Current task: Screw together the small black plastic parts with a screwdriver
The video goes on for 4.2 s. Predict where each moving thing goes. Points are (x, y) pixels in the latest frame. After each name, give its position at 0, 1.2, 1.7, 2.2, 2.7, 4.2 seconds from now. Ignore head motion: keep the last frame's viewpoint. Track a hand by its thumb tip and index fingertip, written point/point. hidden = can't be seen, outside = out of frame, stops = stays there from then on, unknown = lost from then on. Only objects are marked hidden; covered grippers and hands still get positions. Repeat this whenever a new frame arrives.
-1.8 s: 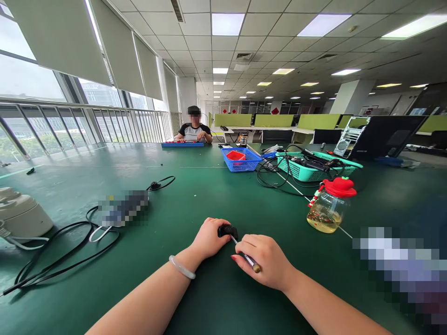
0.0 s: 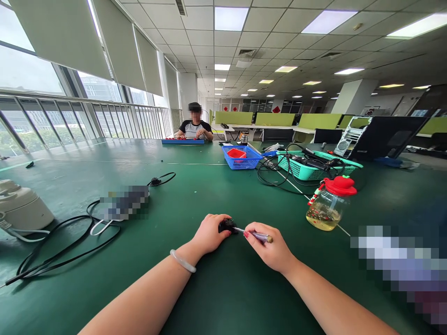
silver screwdriver: (254, 234) (258, 224) (252, 230) (252, 227) (255, 225) (257, 227)
small black plastic insert: (232, 224) (243, 216) stops
right hand: (246, 232)/(247, 240) (253, 220)/(252, 226) (246, 229)/(243, 232) (248, 226)/(245, 231) (251, 220)/(249, 228) (253, 220)/(249, 229)

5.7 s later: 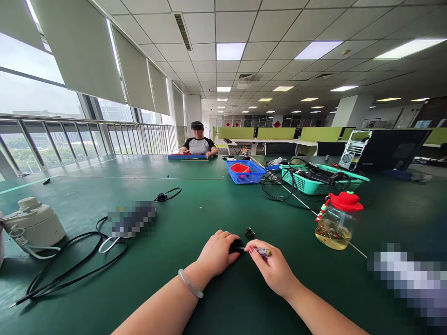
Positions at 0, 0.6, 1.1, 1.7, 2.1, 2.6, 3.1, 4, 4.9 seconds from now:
silver screwdriver: (255, 250) (272, 235) (267, 234) (265, 236) (262, 239) (259, 248) (272, 238) (270, 238) (268, 238)
black plastic block: (237, 248) (236, 243) (234, 245) (236, 245) (231, 242) (234, 251) (227, 257) (211, 272) (88, 291)
small black plastic insert: (250, 234) (250, 234) (250, 234) (250, 234) (244, 240) (238, 248) hidden hidden (72, 267)
flat black plastic frame: hidden (234, 232) (225, 239) hidden hidden hidden hidden hidden (51, 316)
left hand: (238, 255)/(241, 242) (234, 238)/(236, 225) (224, 239)/(224, 235) (242, 249)/(242, 234) (234, 244)/(236, 239) (245, 255)/(242, 238) (241, 245)/(242, 245) (218, 276)/(214, 271) (86, 267)/(85, 253)
right hand: (250, 246)/(246, 254) (271, 231)/(263, 234) (264, 231)/(259, 232) (261, 232)/(257, 235) (258, 235)/(254, 239) (255, 243)/(252, 254) (273, 229)/(265, 239) (271, 228)/(264, 239) (270, 231)/(263, 240)

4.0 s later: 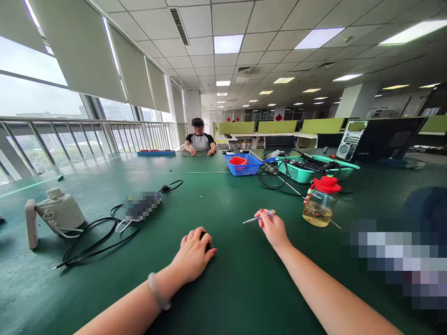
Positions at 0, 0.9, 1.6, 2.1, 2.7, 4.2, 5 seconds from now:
silver screwdriver: (259, 218) (257, 217) (257, 218) (257, 218) (256, 218) (250, 220) (244, 235)
black plastic block: (209, 246) (110, 258) (111, 257) (113, 256) (112, 261) (217, 228) (226, 224)
small black plastic insert: hidden (98, 238) hidden hidden hidden hidden (233, 223)
left hand: (215, 249)/(211, 246) (108, 238)/(105, 231) (107, 251)/(113, 242) (113, 252)/(114, 246) (90, 268)/(82, 266) (213, 229)/(217, 223) (229, 228)/(229, 221)
right hand: (260, 209)/(255, 219) (257, 211)/(253, 220) (256, 211)/(253, 221) (255, 211)/(252, 221) (254, 212)/(251, 222) (246, 220)/(243, 222) (237, 236)/(241, 242)

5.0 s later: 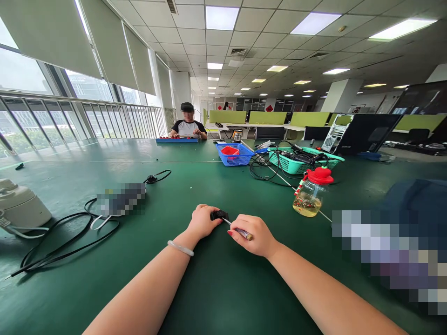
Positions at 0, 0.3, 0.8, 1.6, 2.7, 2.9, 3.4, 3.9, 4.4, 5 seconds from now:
silver screwdriver: (237, 229) (234, 238) (237, 230) (239, 229) (236, 229) (239, 223) (244, 212) (244, 214) (240, 222) (241, 216)
small black plastic insert: (224, 215) (225, 216) (224, 215) (224, 213) (224, 212) (226, 210) (237, 211) stops
right hand: (230, 230)/(233, 235) (224, 241)/(228, 239) (230, 230)/(232, 234) (231, 230)/(234, 233) (228, 229)/(231, 233) (231, 223)/(233, 227) (240, 209)/(238, 213) (239, 211)/(238, 217) (237, 220)/(234, 226) (236, 214)/(235, 219)

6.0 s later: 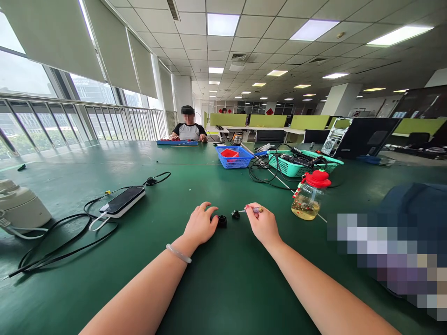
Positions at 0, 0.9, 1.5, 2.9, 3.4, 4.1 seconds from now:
black plastic block: (222, 221) (226, 228) (159, 256) (95, 257) stops
small black plastic insert: (235, 215) hidden hidden (88, 243) (90, 247) (92, 245)
flat black plastic frame: (211, 215) (199, 226) (126, 254) hidden hidden hidden
left hand: (216, 216)/(218, 210) (231, 233)/(233, 226) (160, 256)/(167, 257) (91, 242)/(97, 232) (96, 250)/(98, 238) (94, 247)/(103, 236)
right hand: (247, 205)/(245, 213) (252, 202)/(250, 214) (255, 200)/(251, 211) (252, 202)/(248, 213) stops

